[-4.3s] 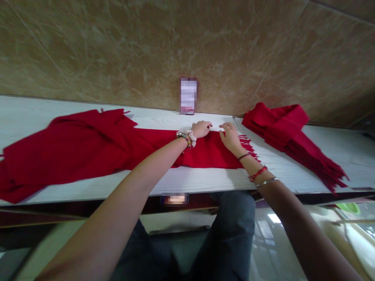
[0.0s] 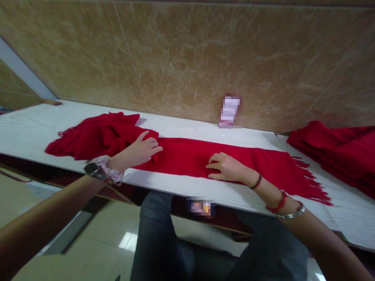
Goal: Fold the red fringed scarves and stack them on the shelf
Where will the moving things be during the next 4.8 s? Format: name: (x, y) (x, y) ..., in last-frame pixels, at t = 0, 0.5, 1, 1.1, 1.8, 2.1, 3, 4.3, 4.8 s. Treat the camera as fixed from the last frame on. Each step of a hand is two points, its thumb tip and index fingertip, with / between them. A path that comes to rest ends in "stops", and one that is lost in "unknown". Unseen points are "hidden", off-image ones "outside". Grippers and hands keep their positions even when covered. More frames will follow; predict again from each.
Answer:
left hand: (150, 151)/(160, 150) (145, 159)/(155, 160) (173, 167)/(185, 163) (175, 168)/(186, 163) (174, 173)/(185, 167) (174, 173)/(186, 167) (191, 170)/(197, 158) (169, 168)/(187, 169) (181, 162)/(191, 158)

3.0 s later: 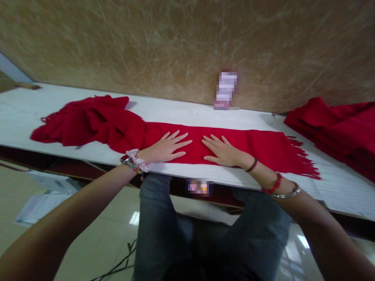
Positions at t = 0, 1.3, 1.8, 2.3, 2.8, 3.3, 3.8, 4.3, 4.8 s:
left hand: (185, 153)/(192, 141) (163, 152)/(182, 152) (175, 145)/(185, 141) (184, 141)/(189, 134) (194, 140)/(198, 130) stops

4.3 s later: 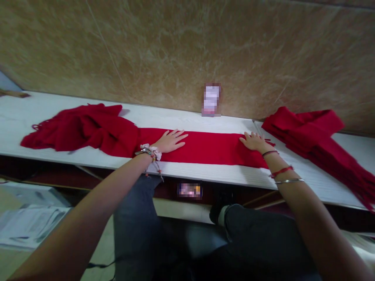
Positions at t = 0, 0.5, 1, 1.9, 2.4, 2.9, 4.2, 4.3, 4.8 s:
left hand: (184, 143)/(188, 135) (184, 143)/(188, 135) (185, 147)/(192, 140) (184, 146)/(187, 138) (185, 148)/(188, 138) (194, 143)/(193, 134) (183, 141)/(186, 132) (185, 142)/(189, 134) (175, 139)/(175, 131)
right hand: (239, 137)/(243, 131) (195, 149)/(194, 139) (201, 149)/(201, 139) (202, 151)/(201, 141) (202, 155)/(199, 144) (201, 145)/(204, 134) (213, 145)/(214, 135) (205, 146)/(205, 136) (219, 151)/(221, 140)

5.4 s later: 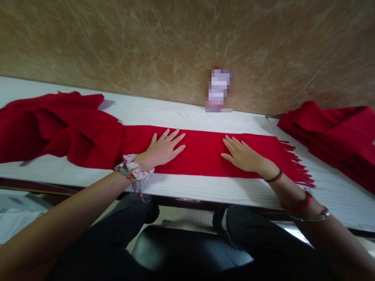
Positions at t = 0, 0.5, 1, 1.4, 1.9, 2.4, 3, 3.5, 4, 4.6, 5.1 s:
left hand: (183, 146)/(184, 134) (196, 148)/(196, 135) (195, 147)/(195, 135) unknown
right hand: (221, 155)/(222, 140) (233, 147)/(231, 136) (255, 138)/(254, 130) (224, 146)/(222, 135) (238, 136)/(241, 126) (203, 150)/(202, 138) (177, 159)/(176, 145) stops

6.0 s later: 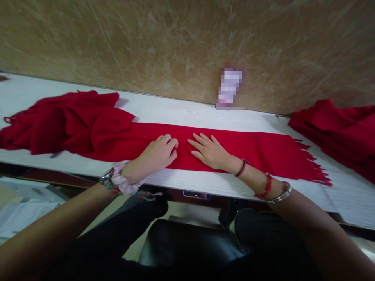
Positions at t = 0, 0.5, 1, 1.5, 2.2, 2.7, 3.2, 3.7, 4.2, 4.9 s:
left hand: (173, 148)/(174, 146) (168, 142)/(167, 138) (172, 144)/(171, 131) (163, 138)/(155, 127) (179, 136)/(180, 126) (179, 137)/(178, 126) (187, 132)/(187, 123) (189, 130)/(190, 128) (189, 128)/(188, 130) (191, 128)/(194, 127)

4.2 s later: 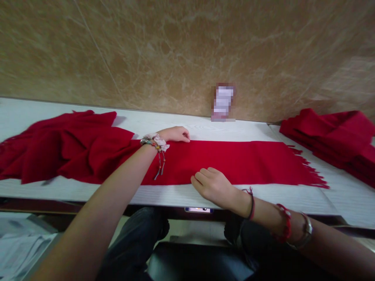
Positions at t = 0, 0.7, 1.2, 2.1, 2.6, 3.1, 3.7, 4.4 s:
red fringed scarf: (169, 162) (169, 163) (169, 163) (213, 156) (215, 159) (214, 164) (164, 137) (156, 139)
left hand: (188, 142)/(188, 143) (191, 141)/(193, 140) (191, 141)/(193, 139) (254, 110)/(256, 108) (276, 141)/(277, 141) (259, 148)/(254, 137) (178, 138)/(186, 134) (210, 163)/(210, 158)
right hand: (195, 181)/(194, 184) (196, 181)/(196, 186) (195, 183)/(197, 188) (297, 157)/(287, 157) (320, 173)/(311, 173) (305, 164)/(297, 151) (238, 154)/(238, 145) (234, 141)/(233, 130)

